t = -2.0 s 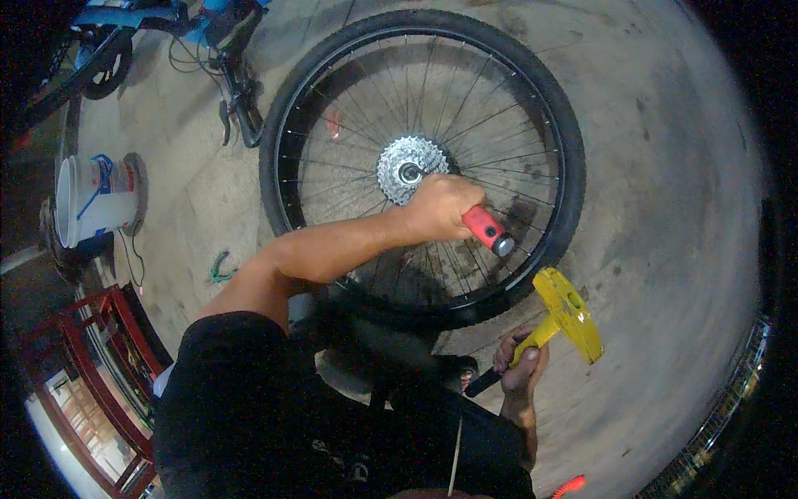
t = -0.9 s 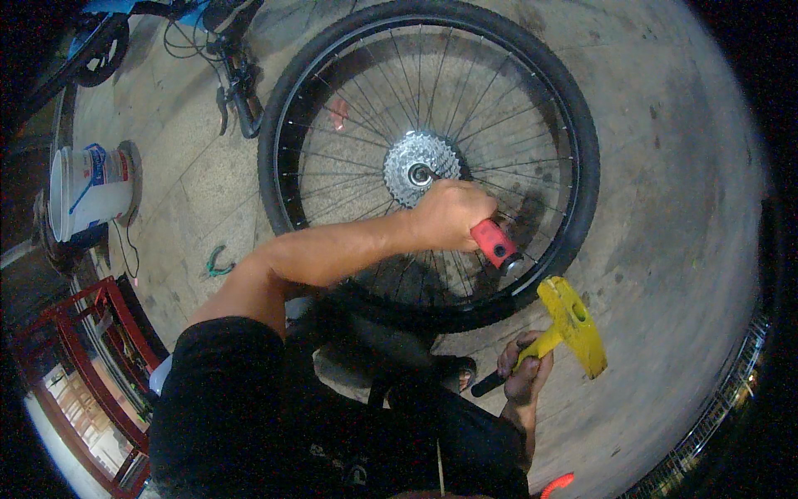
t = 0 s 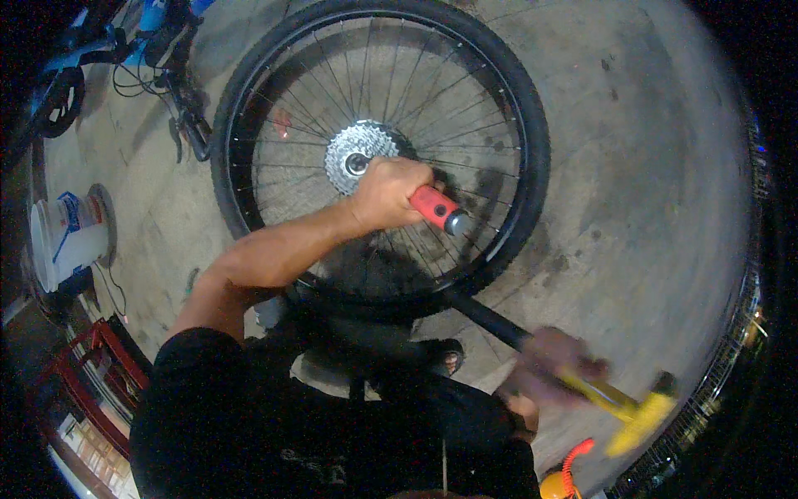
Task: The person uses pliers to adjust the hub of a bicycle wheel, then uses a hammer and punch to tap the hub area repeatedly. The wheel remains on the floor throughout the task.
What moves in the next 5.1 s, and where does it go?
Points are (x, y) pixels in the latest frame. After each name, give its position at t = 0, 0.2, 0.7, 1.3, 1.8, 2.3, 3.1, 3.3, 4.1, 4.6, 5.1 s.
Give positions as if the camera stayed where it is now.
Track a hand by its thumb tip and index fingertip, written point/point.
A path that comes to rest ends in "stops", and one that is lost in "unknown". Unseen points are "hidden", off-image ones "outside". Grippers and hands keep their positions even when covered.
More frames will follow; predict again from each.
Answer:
red-handled punch: (421, 198) (415, 188) (430, 193) (424, 170) (427, 190) (424, 186) (420, 185) (428, 194) (415, 173) (420, 195) (425, 201)
yellow hammer with black grip: (586, 388) (488, 296) (524, 304) (491, 269) (585, 323) (554, 303) (541, 294) (536, 286) (497, 272) (529, 298) (528, 290)
left hand: (429, 198)/(421, 186) (427, 190)/(418, 179) (429, 198)/(423, 185) (438, 180)/(421, 170) (441, 192)/(420, 183) (431, 187)/(418, 177) (435, 188)/(414, 176) (437, 196)/(420, 183) (429, 180)/(415, 171) (439, 194)/(416, 183) (432, 196)/(417, 184)
right hand: (579, 376)/(578, 335) (475, 308)/(471, 289) (502, 316)/(513, 289) (495, 292)/(490, 265) (597, 346)/(582, 299) (554, 324)/(535, 284) (530, 312)/(518, 279) (524, 306)/(513, 274) (493, 296)/(485, 278) (520, 315)/(507, 289) (517, 313)/(504, 279)

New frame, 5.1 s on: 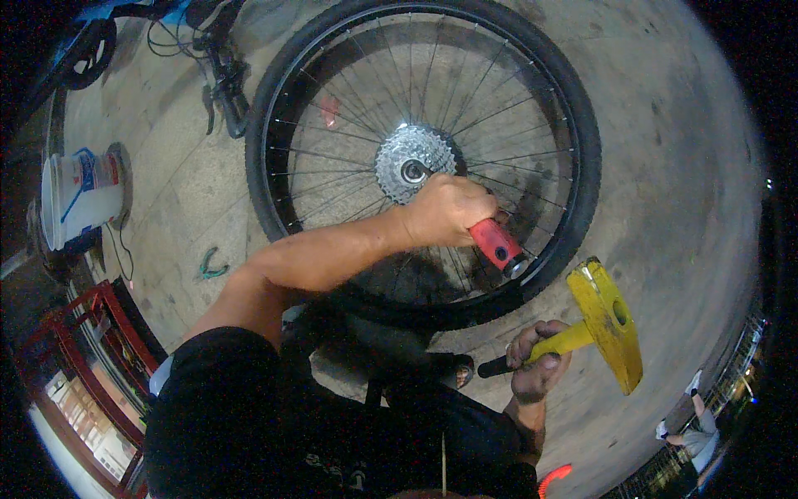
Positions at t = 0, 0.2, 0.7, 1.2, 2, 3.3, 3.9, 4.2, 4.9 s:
red-handled punch: (483, 231) (482, 219) (476, 218) (476, 214) (495, 230) (496, 231) (477, 209) (480, 211) (491, 233)
yellow hammer with black grip: (565, 341) (562, 336) (536, 326) (560, 372) (572, 355) (569, 343) (554, 317) (550, 332) (558, 339)
left hand: (490, 226)/(478, 212) (492, 221)/(477, 207) (496, 224)/(474, 211) (491, 215)/(473, 204) (495, 234)/(488, 215) (484, 234)/(488, 212) (488, 216)/(481, 202) (484, 217)/(483, 199) (475, 242)/(486, 214)
right hand: (552, 363)/(542, 323) (548, 358)/(537, 318) (524, 341)/(518, 321) (570, 381)/(569, 361) (573, 365)/(556, 344) (565, 350)/(550, 334) (536, 330)/(530, 323) (541, 337)/(532, 328) (544, 349)/(538, 334)

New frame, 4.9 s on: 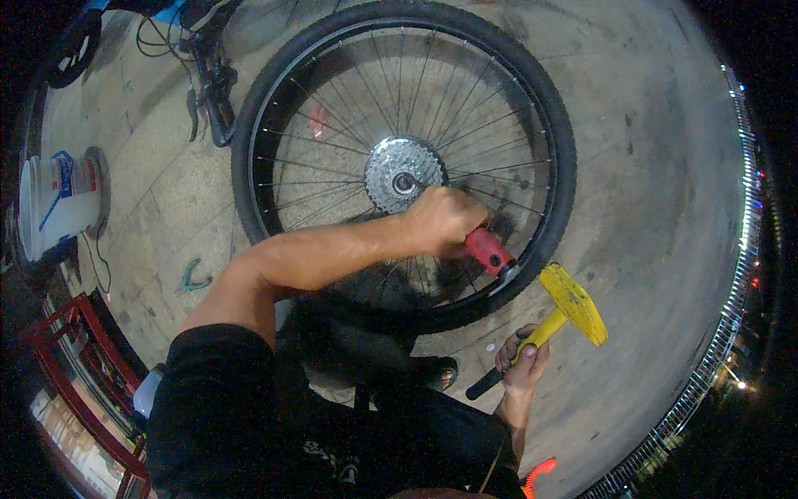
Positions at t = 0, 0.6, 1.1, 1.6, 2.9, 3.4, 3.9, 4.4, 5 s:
red-handled punch: (476, 240) (470, 220) (467, 219) (460, 210) (487, 244) (489, 284) (482, 271) (476, 296) (373, 213)
yellow hammer with black grip: (541, 333) (565, 344) (560, 334) (601, 367) (533, 347) (509, 340) (502, 339) (492, 334) (511, 303)
left hand: (460, 248)/(472, 223) (475, 229)/(466, 213) (474, 226)/(465, 211) (468, 218)/(460, 204) (475, 251)/(479, 229) (478, 281)/(486, 264) (470, 272)/(480, 253) (466, 296)/(474, 277) (378, 221)/(393, 178)
right hand: (530, 343)/(522, 331) (537, 342)/(540, 310) (514, 326)/(510, 306) (547, 354)/(528, 336) (549, 336)/(535, 333) (527, 327)/(520, 323) (514, 327)/(515, 330) (520, 318)/(529, 320) (513, 276)/(529, 271)

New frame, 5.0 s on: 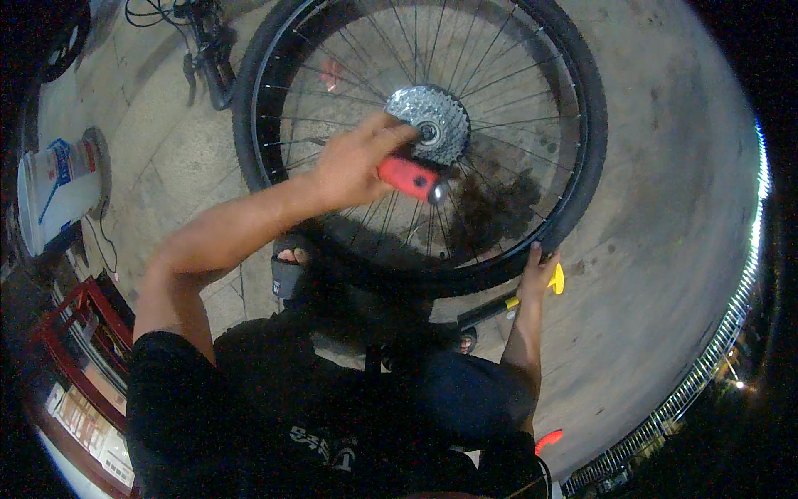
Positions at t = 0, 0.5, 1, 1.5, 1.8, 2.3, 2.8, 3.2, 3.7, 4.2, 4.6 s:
red-handled punch: (394, 171) (379, 143) (365, 130) (362, 127) (363, 126) (361, 126) (361, 125) (359, 124) (358, 126) (371, 149) (442, 266)
left hand: (399, 180)/(416, 132) (389, 152)/(397, 122) (385, 144)/(379, 134) (385, 141)/(378, 133) (385, 141)/(378, 134) (383, 142)/(376, 135) (386, 142)/(379, 136) (384, 141)/(378, 138) (383, 142)/(376, 137) (394, 166)/(387, 154) (436, 264)/(442, 241)
right hand: (536, 243)/(552, 238) (445, 175)/(472, 130) (420, 152)/(440, 120) (428, 146)/(435, 129) (430, 145)/(437, 129) (431, 142)/(437, 128) (438, 150)/(454, 124) (426, 153)/(448, 121) (430, 150)/(443, 116) (437, 151)/(442, 112) (461, 157)/(476, 119)

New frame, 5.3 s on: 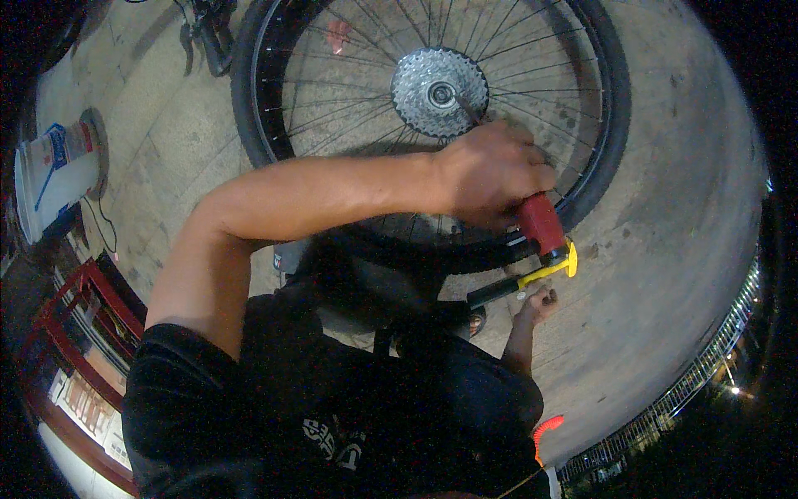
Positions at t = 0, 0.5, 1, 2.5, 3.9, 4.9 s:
red-handled punch: (531, 207) (542, 223) (538, 186) (523, 187) (521, 141) (528, 148)
yellow hammer with black grip: (524, 279) (526, 275) (530, 273) (654, 233) (736, 335) (731, 331)
left hand: (514, 213)/(530, 189) (533, 215)/(542, 192) (522, 189)/(534, 161) (515, 195)/(522, 169) (524, 153)/(521, 133) (529, 152)/(526, 135)
right hand: (547, 286)/(553, 288) (528, 277)/(539, 278) (526, 277)/(539, 279) (632, 269)/(634, 265) (602, 297)/(592, 259) (631, 316)/(620, 278)

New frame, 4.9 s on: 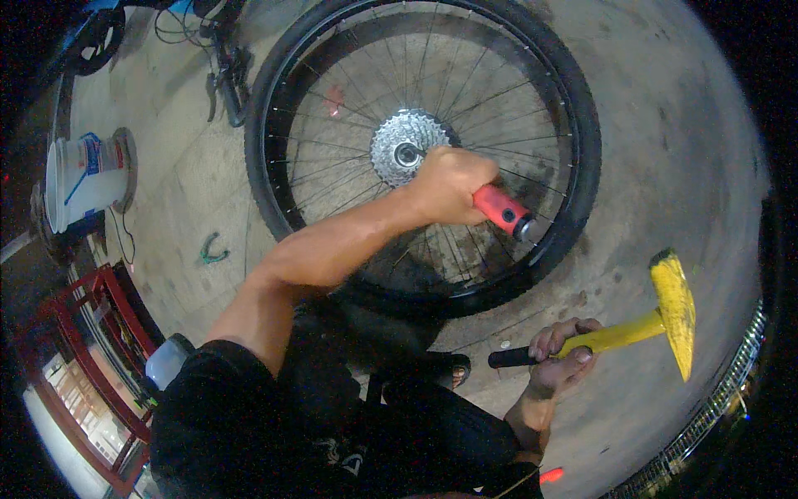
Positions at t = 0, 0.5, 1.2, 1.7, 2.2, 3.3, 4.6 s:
red-handled punch: (485, 198) (484, 215) (487, 198) (479, 192) (472, 185) (484, 196) (483, 192)
yellow hammer with black grip: (603, 339) (593, 332) (593, 321) (547, 299) (615, 357) (563, 314) (560, 322)
left hand: (487, 201)/(482, 186) (487, 220)/(482, 199) (484, 219)/(487, 187) (490, 197)/(477, 183) (486, 188)/(476, 174) (487, 201)/(481, 185) (486, 199)/(477, 185)
right hand: (591, 355)/(585, 318) (568, 351)/(567, 313) (566, 343)/(561, 307) (527, 325)/(534, 308) (585, 369)/(584, 335) (537, 335)/(532, 312) (541, 344)/(529, 325)

